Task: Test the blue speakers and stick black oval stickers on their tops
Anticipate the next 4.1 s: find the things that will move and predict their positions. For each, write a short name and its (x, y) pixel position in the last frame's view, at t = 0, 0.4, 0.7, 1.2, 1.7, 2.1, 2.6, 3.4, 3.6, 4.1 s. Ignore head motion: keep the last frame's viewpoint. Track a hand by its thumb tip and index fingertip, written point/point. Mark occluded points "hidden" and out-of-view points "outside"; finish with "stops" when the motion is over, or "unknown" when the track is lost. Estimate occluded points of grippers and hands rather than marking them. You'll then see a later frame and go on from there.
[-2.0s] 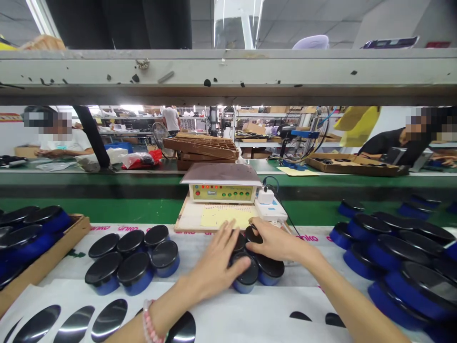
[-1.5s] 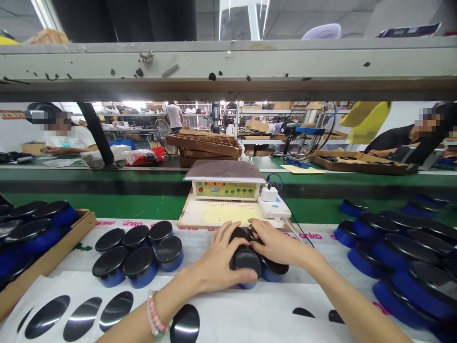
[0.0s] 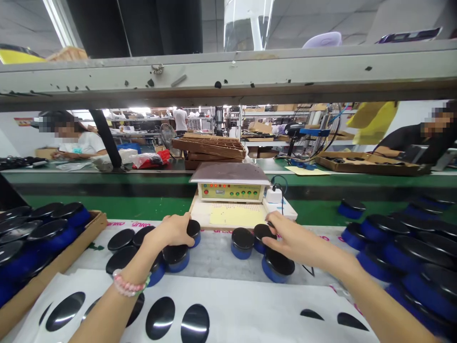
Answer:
blue speaker with black top: (242, 243) (243, 244) (248, 251) (247, 252) hidden hidden hidden (248, 249) (247, 246) (267, 225)
blue speaker with black top: (263, 236) (264, 236) (265, 232) (265, 226) (253, 233) (257, 235) (253, 247) (246, 303) (235, 286) (247, 253)
black charging cable: (311, 272) (307, 274) (307, 274) (304, 267) (290, 235) (303, 244) (282, 213) (283, 216) (286, 239) (299, 267)
left hand: (195, 241)/(194, 224) (249, 260)/(249, 229) (253, 266)/(255, 236) (252, 268)/(254, 235) (261, 259)/(248, 208) (257, 250)/(254, 215) (247, 259)/(256, 216) (235, 320)/(254, 289) (223, 303)/(235, 277) (252, 269)/(252, 232)
right hand: (266, 236)/(273, 235) (265, 237)/(265, 237) (265, 239)/(267, 237) (267, 227)/(274, 226) (266, 239)/(260, 220) (270, 243)/(293, 242) (259, 261)/(262, 265) (260, 249)/(263, 248) (247, 253)/(251, 248) (268, 228)/(271, 224)

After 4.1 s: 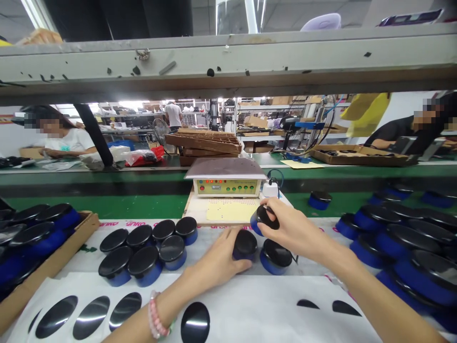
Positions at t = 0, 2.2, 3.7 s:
blue speaker with black top: (264, 219) (246, 235) (246, 235)
blue speaker with black top: (244, 248) (210, 256) (196, 250)
blue speaker with black top: (319, 200) (319, 200) (305, 191)
black charging cable: (296, 259) hidden (338, 263)
left hand: (250, 264)/(249, 226) (209, 264)/(212, 241) (265, 267)/(276, 245)
right hand: (265, 222)/(268, 218) (350, 194)/(367, 202) (294, 201)/(294, 195)

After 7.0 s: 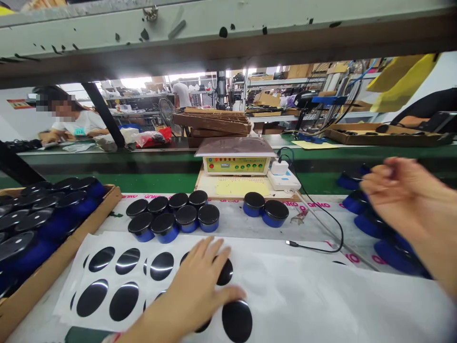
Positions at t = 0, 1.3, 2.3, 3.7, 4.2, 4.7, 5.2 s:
blue speaker with black top: (253, 204) (238, 230) (251, 241) (229, 245) (227, 242) (227, 241) (227, 238)
black oval sticker: hidden (248, 207) (289, 192) (225, 233) stops
left hand: (241, 289)/(233, 245) (235, 243)/(239, 219) (253, 254)/(259, 228) (234, 272)/(228, 218) (233, 273)/(229, 221) (234, 272)/(230, 221) (236, 270)/(231, 220)

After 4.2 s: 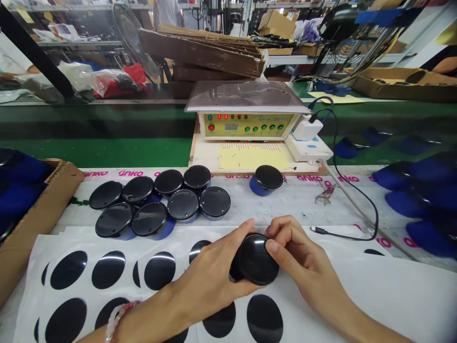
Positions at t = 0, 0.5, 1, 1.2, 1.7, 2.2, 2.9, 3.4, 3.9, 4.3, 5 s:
blue speaker with black top: (266, 180) (266, 180) (266, 180) (266, 180) (266, 180) (266, 180) (266, 180) (266, 180) (266, 180) (287, 195) (221, 256)
blue speaker with black top: (254, 258) (254, 258) (256, 257) (255, 255) (262, 262) (188, 220) (56, 144) stops
black oval sticker: (258, 258) (258, 258) (259, 257) (258, 255) (265, 263) (188, 218) (49, 137) stops
black oval sticker: (265, 319) (265, 319) (265, 319) (265, 319) (265, 319) (265, 319) (265, 319) (265, 319) (265, 319) (265, 319) (240, 304)
white sticker backing sheet: (336, 286) (336, 286) (336, 286) (336, 286) (336, 286) (335, 297) (345, 293) (340, 301) (318, 280) (396, 324) (315, 323)
left hand: (254, 281)/(250, 219) (256, 280)/(252, 220) (259, 280)/(255, 220) (257, 278)/(251, 217) (255, 280)/(258, 224) (165, 140)/(157, 122) (229, 219)/(239, 192) (257, 311)/(269, 259) (273, 259)/(285, 226) (288, 217)/(302, 187) (203, 282)/(228, 258)
right hand: (270, 239)/(279, 255) (269, 241)/(279, 257) (270, 241)/(279, 257) (267, 240)/(280, 248) (266, 220)/(266, 236) (313, 340)/(291, 285) (264, 265)/(250, 245) unknown

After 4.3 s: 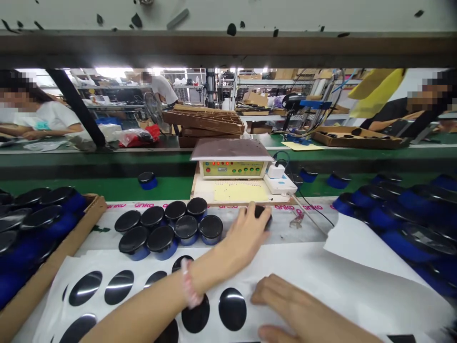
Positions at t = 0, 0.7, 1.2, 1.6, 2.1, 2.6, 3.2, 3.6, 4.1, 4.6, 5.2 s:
blue speaker with black top: (262, 217) (214, 265) (214, 267) (215, 274) (216, 277) (213, 275) (213, 273) (215, 270) (183, 221) (157, 181) (157, 181)
blue speaker with black top: (211, 230) (211, 230) (211, 230) (211, 230) (211, 230) (211, 230) (211, 230) (211, 230) (211, 230) (211, 229) (204, 262)
black oval sticker: (232, 309) (229, 304) (230, 309) (221, 291) (210, 268) (208, 267) (211, 268) (214, 265) (182, 217) (156, 178) (156, 178)
black oval sticker: (220, 250) (220, 250) (220, 250) (220, 250) (220, 250) (220, 250) (220, 250) (220, 250) (220, 250) (220, 250) (220, 266)
white sticker backing sheet: (303, 276) (263, 280) (263, 280) (263, 280) (263, 280) (263, 280) (263, 280) (263, 280) (276, 297) (289, 297) (274, 291)
left hand: (262, 232)/(268, 210) (200, 286)/(218, 259) (216, 288)/(218, 259) (220, 297)/(212, 251) (224, 309)/(212, 246) (225, 306)/(216, 249) (225, 305)/(217, 251) (219, 297)/(227, 263) (177, 179)/(172, 165) (213, 239)/(216, 203) (202, 260)/(195, 244)
right hand: (266, 320)/(253, 303) (241, 311)/(225, 301) (239, 306)/(229, 304) unknown

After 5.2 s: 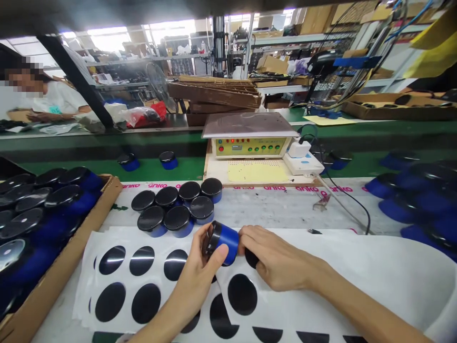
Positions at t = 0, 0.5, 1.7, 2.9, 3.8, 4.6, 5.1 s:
blue speaker with black top: (211, 190) (211, 190) (211, 190) (210, 184) (227, 235) (248, 271) (247, 271)
blue speaker with black top: (221, 243) (246, 269) (245, 265) hidden (173, 163) stops
black oval sticker: (251, 256) (295, 259) (248, 265) hidden (173, 158) stops
black oval sticker: (242, 293) (242, 293) (242, 293) (242, 293) (241, 282) (250, 268) (247, 268)
white sticker backing sheet: (321, 291) (321, 291) (321, 291) (334, 281) (323, 276) stops
left hand: (221, 242)/(212, 225) (255, 294)/(238, 238) (254, 290)/(239, 238) (217, 196)/(219, 171) (226, 228)/(221, 216) (259, 297)/(239, 228) (259, 297)/(243, 232)
right hand: (272, 262)/(242, 261) (296, 244)/(301, 255) (260, 251)/(262, 260) (295, 266)/(296, 232) (252, 291)/(233, 276) (263, 250)/(271, 269) (258, 252)/(265, 268)

